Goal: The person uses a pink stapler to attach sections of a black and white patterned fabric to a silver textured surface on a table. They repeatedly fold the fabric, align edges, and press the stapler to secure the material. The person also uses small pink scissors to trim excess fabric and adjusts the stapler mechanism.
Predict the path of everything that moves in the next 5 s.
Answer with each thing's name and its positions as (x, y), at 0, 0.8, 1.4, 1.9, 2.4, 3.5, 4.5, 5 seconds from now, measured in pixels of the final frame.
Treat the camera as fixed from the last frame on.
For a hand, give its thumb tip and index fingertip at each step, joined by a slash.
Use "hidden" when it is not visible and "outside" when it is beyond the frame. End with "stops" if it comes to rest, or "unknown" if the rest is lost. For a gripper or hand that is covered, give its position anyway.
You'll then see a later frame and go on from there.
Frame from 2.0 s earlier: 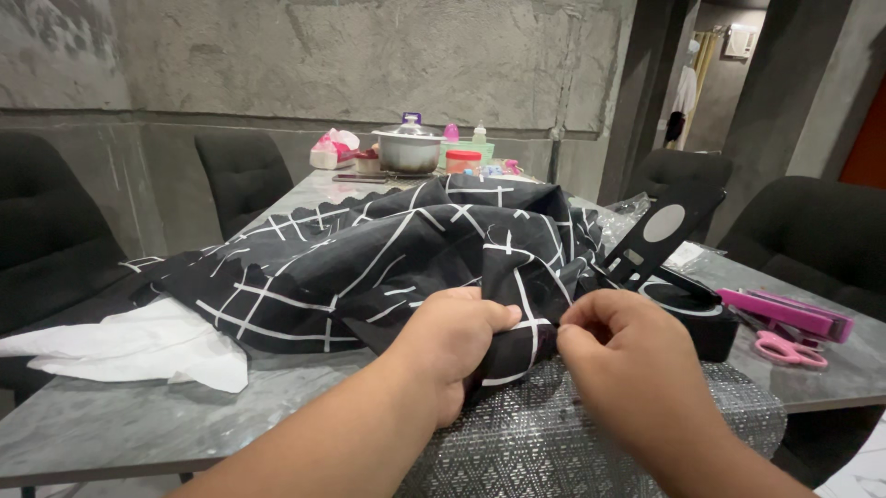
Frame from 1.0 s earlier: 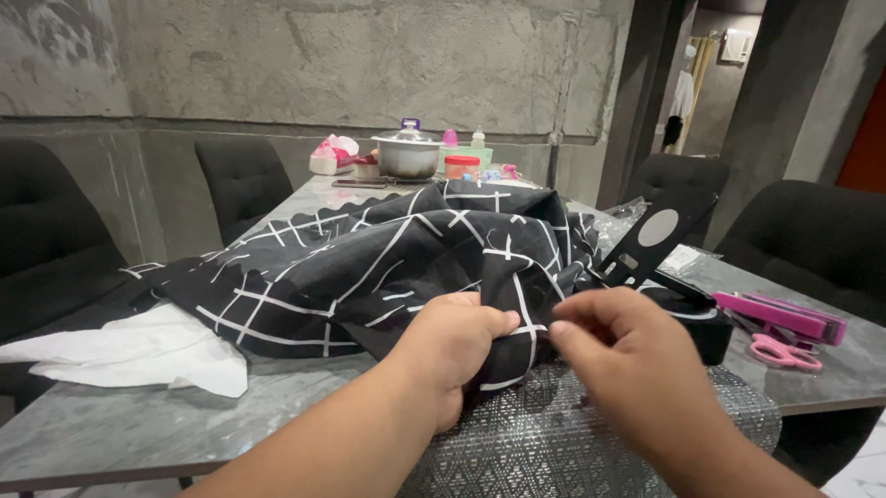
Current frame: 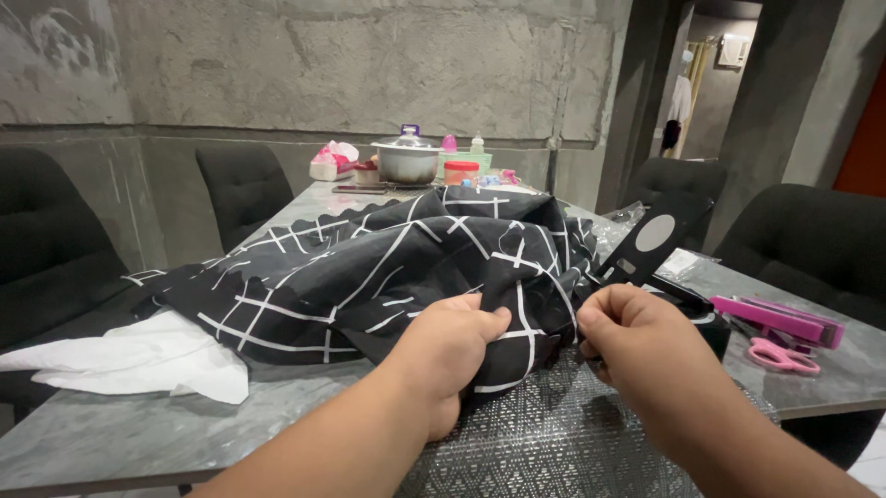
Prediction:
sewing needle with pink thread: (577, 318) (591, 282) (592, 282) (540, 326) (547, 302) (511, 320) (512, 331) (507, 335)
left hand: (507, 310)/(519, 302) (505, 309)/(518, 303) (503, 309)/(525, 300) (495, 295)/(520, 294) (473, 286)/(507, 313) (465, 281)/(500, 304) (492, 331)/(494, 305) (492, 333)/(494, 294)
right hand: (577, 308)/(577, 335) (586, 296)/(581, 318) (588, 300)/(585, 320) (543, 326)/(544, 339) (554, 306)/(557, 307) (516, 330)/(520, 324) (516, 339)/(520, 341) (521, 352)/(523, 342)

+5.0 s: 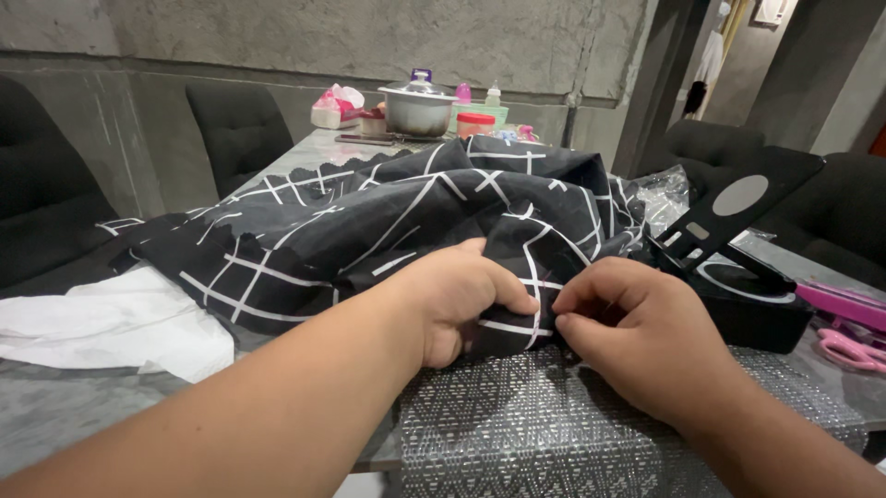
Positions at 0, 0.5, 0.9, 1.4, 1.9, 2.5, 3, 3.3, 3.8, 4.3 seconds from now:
left hand: (529, 302)/(528, 257) (529, 302)/(526, 257) (530, 304)/(533, 263) (530, 303)/(526, 260) (530, 302)/(524, 261) (538, 302)/(540, 257) (548, 304)/(540, 257) (541, 297)/(534, 258) (538, 288)/(535, 255) (539, 289)/(530, 257)
right hand: (560, 325)/(562, 314) (543, 330)/(536, 312) (550, 311)/(560, 318) (557, 318)/(561, 310) (547, 327)/(542, 321) (549, 306)/(556, 316) (545, 305)/(563, 313) (555, 303)/(564, 310) stops

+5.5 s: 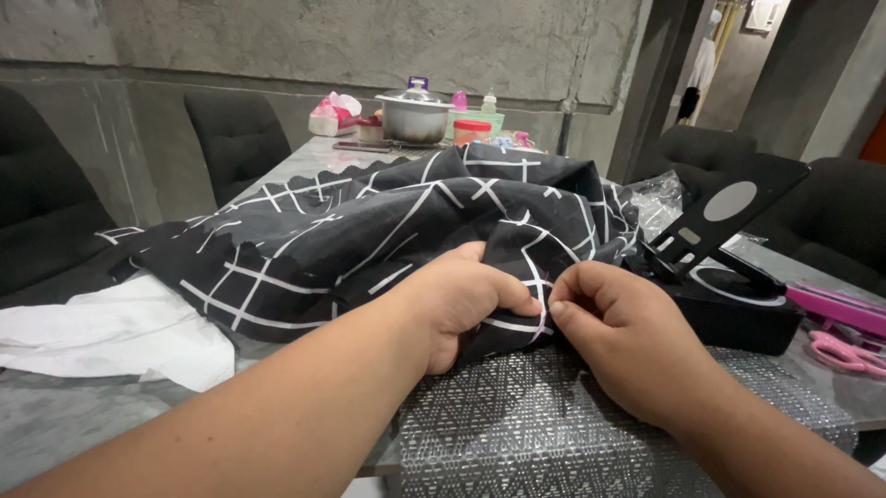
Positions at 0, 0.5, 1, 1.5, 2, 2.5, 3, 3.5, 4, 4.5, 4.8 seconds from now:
sewing needle with pink thread: (544, 310) (541, 306) (537, 303) (609, 274) hidden hidden hidden (592, 272) (575, 266) (565, 286) (559, 299)
left hand: (533, 305)/(533, 265) (534, 304)/(528, 264) (530, 300)/(526, 263) (530, 299)/(524, 261) (532, 299)/(526, 258) (529, 301)/(523, 258) (533, 297)/(527, 256) (534, 304)/(531, 254) (537, 292)/(536, 248) (552, 326)/(533, 234) (542, 299)/(531, 233)
right hand: (548, 305)/(559, 320) (560, 307)/(568, 321) (538, 324)/(537, 294) (621, 268)/(610, 280) (574, 321)/(579, 333) (704, 271)/(675, 287) (574, 334)/(576, 343) (600, 286)/(607, 297) (580, 273)/(597, 290) (569, 268)/(580, 265) (624, 217)/(641, 228)

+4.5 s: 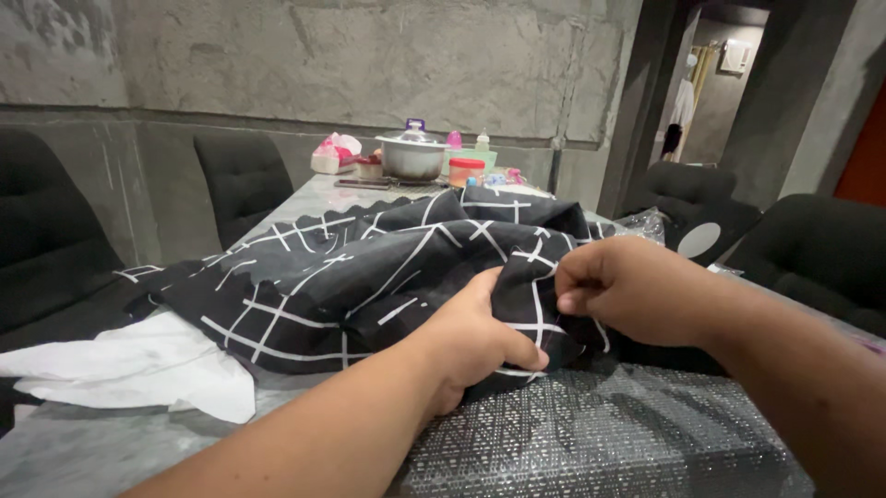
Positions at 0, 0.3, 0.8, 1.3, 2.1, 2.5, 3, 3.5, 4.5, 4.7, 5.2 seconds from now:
small pink scissors: (812, 383) (812, 383) (812, 383) (812, 383) (812, 383) (812, 383) hidden hidden (832, 397) (836, 389) (730, 299)
sewing needle with pink thread: (555, 327) (549, 339) (540, 360) (597, 313) hidden hidden hidden hidden hidden hidden hidden
left hand: (543, 365)/(525, 277) (533, 339)/(523, 276) (531, 330)/(523, 268) (532, 341)/(512, 269) (528, 335)/(508, 267) (531, 332)/(511, 263) (531, 332)/(515, 265) (537, 335)/(521, 265) (512, 336)/(529, 327) (516, 334)/(528, 328) (523, 328)/(532, 316)
right hand: (558, 309)/(568, 307) (607, 263)/(623, 273) (541, 358)/(546, 352) (632, 310)/(628, 309) (687, 183)/(682, 200) (554, 344)/(558, 338) (633, 215)/(623, 230) (595, 239)/(594, 224) (825, 403)/(825, 397) (822, 398)/(820, 386) (733, 305)/(710, 291)

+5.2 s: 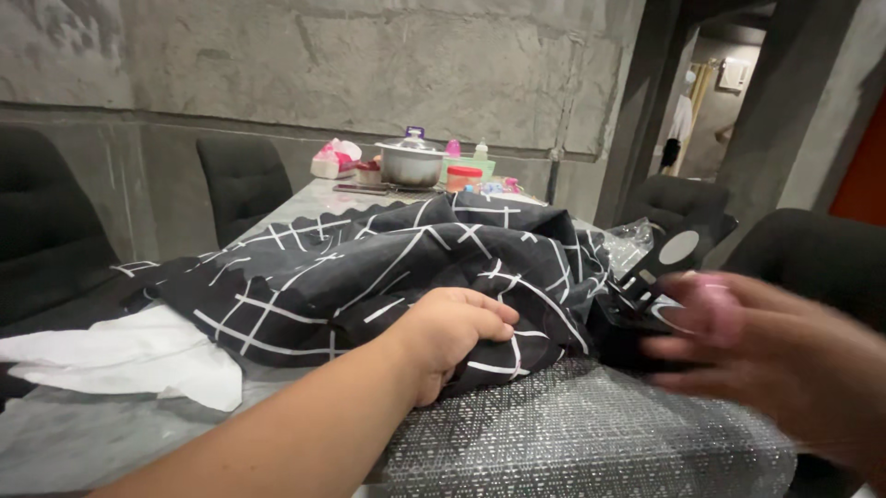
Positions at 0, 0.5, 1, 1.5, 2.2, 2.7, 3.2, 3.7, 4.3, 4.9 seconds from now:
small pink scissors: (709, 307) (551, 265) (554, 207) (574, 222) (576, 301) (567, 300) (579, 271) (578, 268) (570, 277) (538, 256)
left hand: (507, 331)/(517, 319) (506, 347)/(522, 325) (522, 339)/(538, 335) (512, 306)/(513, 312) (488, 278)/(498, 282) (469, 262)/(482, 267) (449, 250)/(460, 258) (451, 248)/(457, 266) (394, 161)/(398, 196) (417, 109)/(422, 151)
right hand: (710, 313)/(690, 299) (533, 297)/(542, 261) (538, 232)/(542, 208) (563, 237)/(562, 220) (607, 322)/(577, 311) (601, 311)/(566, 309) (599, 285)/(578, 284) (593, 281)/(577, 281) (591, 295)/(558, 285) (572, 280)/(529, 272)

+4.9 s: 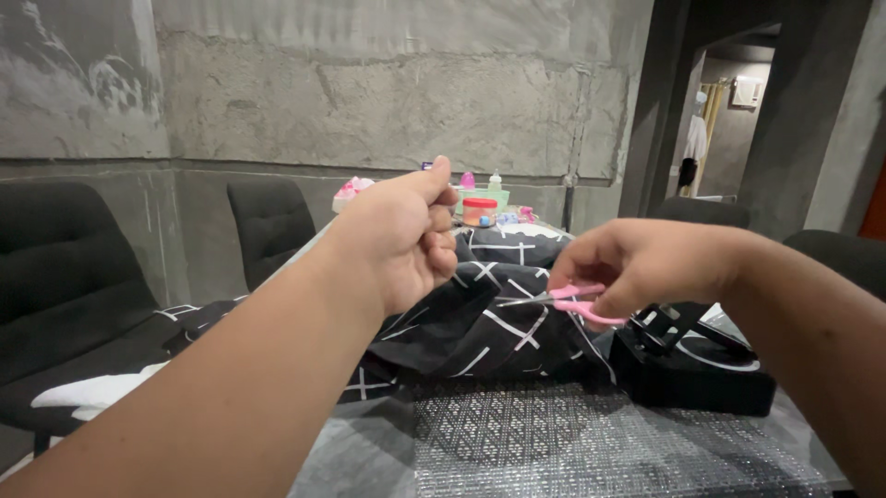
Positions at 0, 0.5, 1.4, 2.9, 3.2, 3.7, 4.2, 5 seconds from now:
black fabric with white grid pattern: (440, 313) (440, 313) (440, 313) (446, 335) (445, 343) (453, 339) (451, 345) (446, 340)
small pink scissors: (562, 300) (653, 273) (848, 432) stops
left hand: (439, 161)/(445, 199) (371, 133)/(380, 170) (598, 453)/(499, 424) (412, 354)/(444, 340) (398, 385)/(437, 373) (383, 398)/(425, 376) (442, 379)/(455, 364) (431, 399)/(427, 400)
right hand: (599, 317)/(555, 309) (662, 292)/(643, 273) (836, 372)/(836, 356) outside outside outside/(526, 468) outside/(573, 489) outside/(564, 466)

